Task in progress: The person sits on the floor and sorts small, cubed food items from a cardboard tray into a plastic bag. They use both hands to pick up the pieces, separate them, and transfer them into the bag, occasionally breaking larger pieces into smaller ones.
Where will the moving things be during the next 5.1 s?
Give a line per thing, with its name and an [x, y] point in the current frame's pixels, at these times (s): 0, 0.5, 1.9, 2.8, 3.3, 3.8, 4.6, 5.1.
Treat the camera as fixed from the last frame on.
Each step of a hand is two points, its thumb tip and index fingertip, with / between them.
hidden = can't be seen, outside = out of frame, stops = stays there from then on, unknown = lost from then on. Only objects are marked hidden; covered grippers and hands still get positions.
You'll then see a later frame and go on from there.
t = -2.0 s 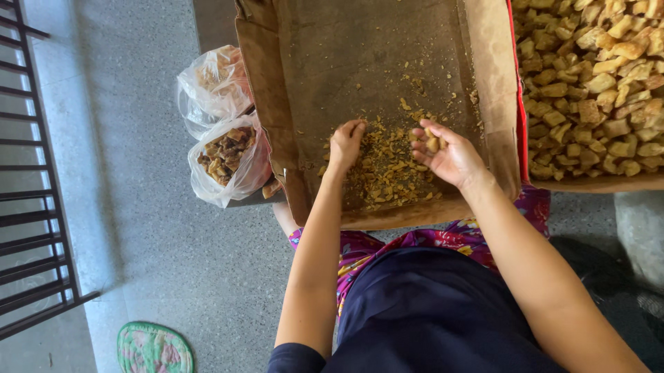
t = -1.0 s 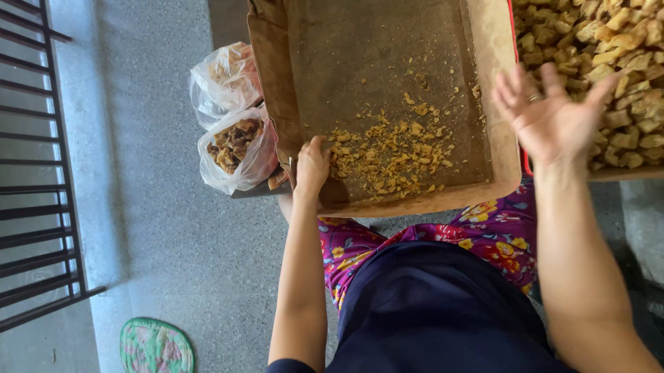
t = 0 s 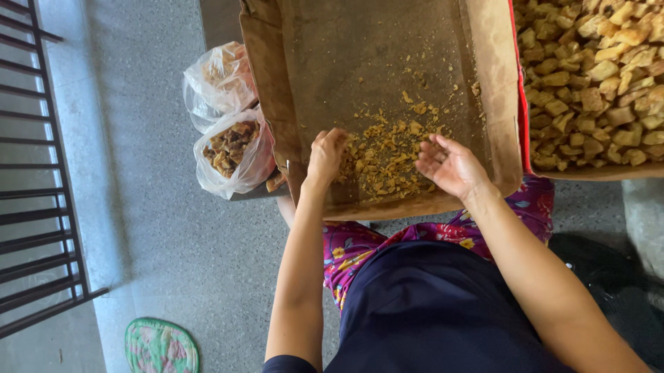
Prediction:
pile of golden food crumbs: [388, 153] [388, 153] [388, 153] [394, 137] [383, 143] [383, 144] [394, 142] [395, 143]
few golden food pieces: [406, 122] [538, 81] hidden hidden hidden hidden hidden hidden
left hand: [346, 140]/[347, 135] [361, 161]/[359, 152] [357, 175]/[343, 166] [363, 126]/[367, 122] [360, 132]/[360, 128] [351, 142]/[352, 133] [378, 162]/[372, 153] [375, 168]/[371, 158]
right hand: [438, 136]/[432, 139] [570, 73]/[526, 73] [435, 170]/[451, 160] [448, 109]/[446, 91] [396, 143]/[401, 136] [393, 155]/[399, 142] [610, 35]/[587, 37] [472, 112]/[471, 101]

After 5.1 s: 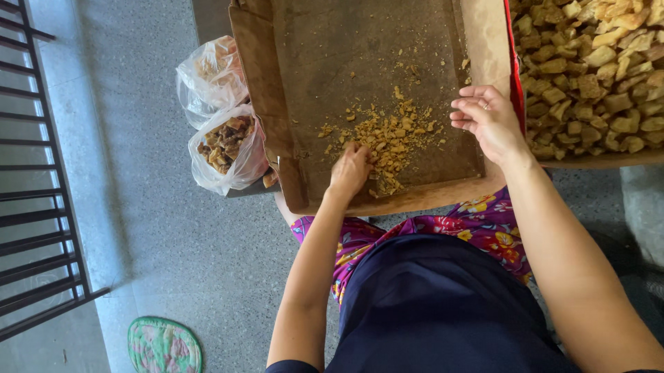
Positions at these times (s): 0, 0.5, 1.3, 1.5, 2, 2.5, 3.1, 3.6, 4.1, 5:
pile of golden food crumbs: [388, 138] [381, 138] [381, 138] [377, 146] [384, 146] [387, 145] [387, 138] [386, 139] [383, 147] [383, 147]
left hand: [368, 164]/[365, 154] [391, 146]/[390, 144] [310, 144]/[306, 126] [332, 142]/[331, 132] [362, 149]/[359, 146] [381, 147]/[378, 144] [372, 143]/[362, 140] [353, 138]/[355, 124] [338, 122]/[319, 109] [312, 107]/[303, 95]
right hand: [462, 104]/[461, 94] [405, 144]/[401, 136] [452, 117]/[448, 103] [424, 129]/[420, 119] [443, 101]/[436, 73] [421, 129]/[419, 122] [423, 148]/[424, 136] [429, 125]/[420, 111] [413, 84]/[422, 61] [390, 13]/[388, 2]

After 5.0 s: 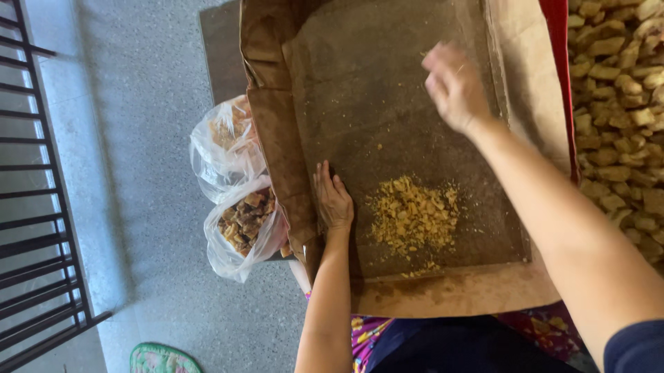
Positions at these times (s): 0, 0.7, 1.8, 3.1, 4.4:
left hand: [334, 173]/[324, 159] [331, 168]/[319, 151] [371, 224]/[352, 188] [420, 275]/[395, 258] [352, 221]/[349, 210]
right hand: [428, 84]/[425, 69] [447, 165]/[454, 144] [491, 207]/[493, 200] [449, 271]/[462, 263] [477, 204]/[474, 182]

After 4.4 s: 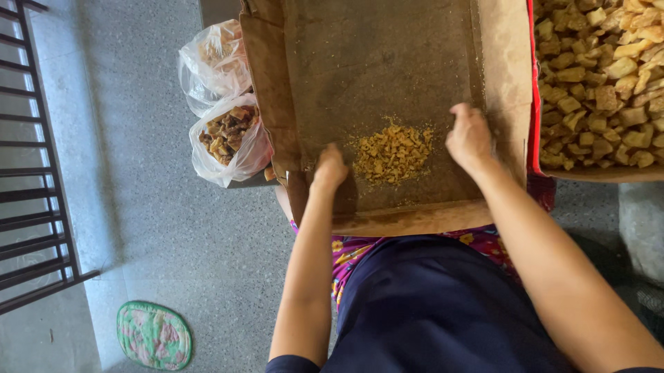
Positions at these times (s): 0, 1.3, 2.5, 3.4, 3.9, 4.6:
white plastic bag of golden crumbs: [215, 64] [215, 64] [215, 64] outside [377, 60] [380, 59]
left hand: [340, 160]/[338, 149] [384, 143]/[387, 145] [289, 102]/[276, 88] outside [347, 52]/[350, 51] [326, 90]/[329, 43]
right hand: [454, 130]/[453, 109] [401, 138]/[394, 140] [426, 133]/[436, 118] [431, 127]/[437, 121] [403, 89]/[403, 73] [446, 31]/[455, 0]

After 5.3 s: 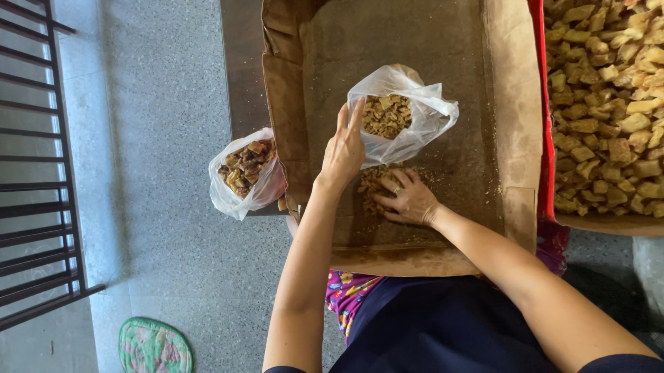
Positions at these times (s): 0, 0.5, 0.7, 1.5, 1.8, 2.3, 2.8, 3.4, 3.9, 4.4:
pile of golden food crumbs: [389, 189] [385, 189] [398, 195] [381, 193] [391, 194] [386, 193] [392, 191] [401, 194] [401, 194] [422, 189]
left hand: [352, 142]/[354, 97] [354, 140]/[352, 94] [357, 141]/[355, 94] [349, 145]/[341, 106] [351, 147]/[343, 108] [349, 146]/[340, 105] [362, 141]/[358, 114] [349, 133]/[347, 105] [332, 149]/[313, 137] [417, 183]/[402, 156]
right hand: [385, 218]/[374, 195] [394, 192]/[394, 184] [370, 121]/[374, 115] [365, 180]/[361, 153] [373, 208]/[365, 193] [386, 225]/[383, 175] [380, 194]/[384, 188] [362, 118]/[371, 119] [377, 101]/[377, 98] [451, 147]/[448, 138]

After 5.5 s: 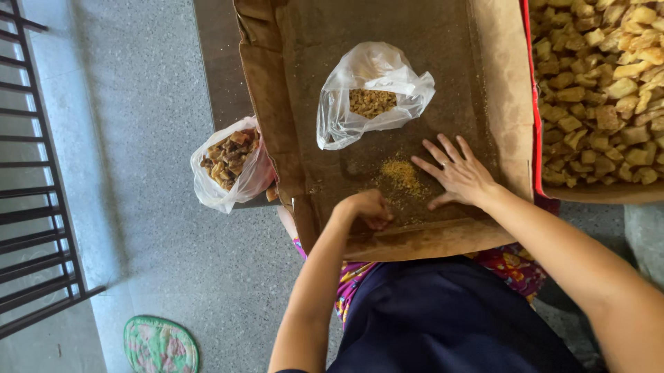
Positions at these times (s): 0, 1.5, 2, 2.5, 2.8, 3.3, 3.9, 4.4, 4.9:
left hand: [386, 208]/[386, 208] [400, 173]/[386, 155] [397, 176]/[387, 156] [411, 179]/[411, 173] [394, 167]/[392, 163] [381, 166]/[386, 166] [406, 178]/[408, 174] [404, 178]/[405, 174] [384, 176]/[380, 174]
right hand: [426, 206]/[412, 151] [424, 174]/[424, 143] [425, 160]/[427, 137] stops

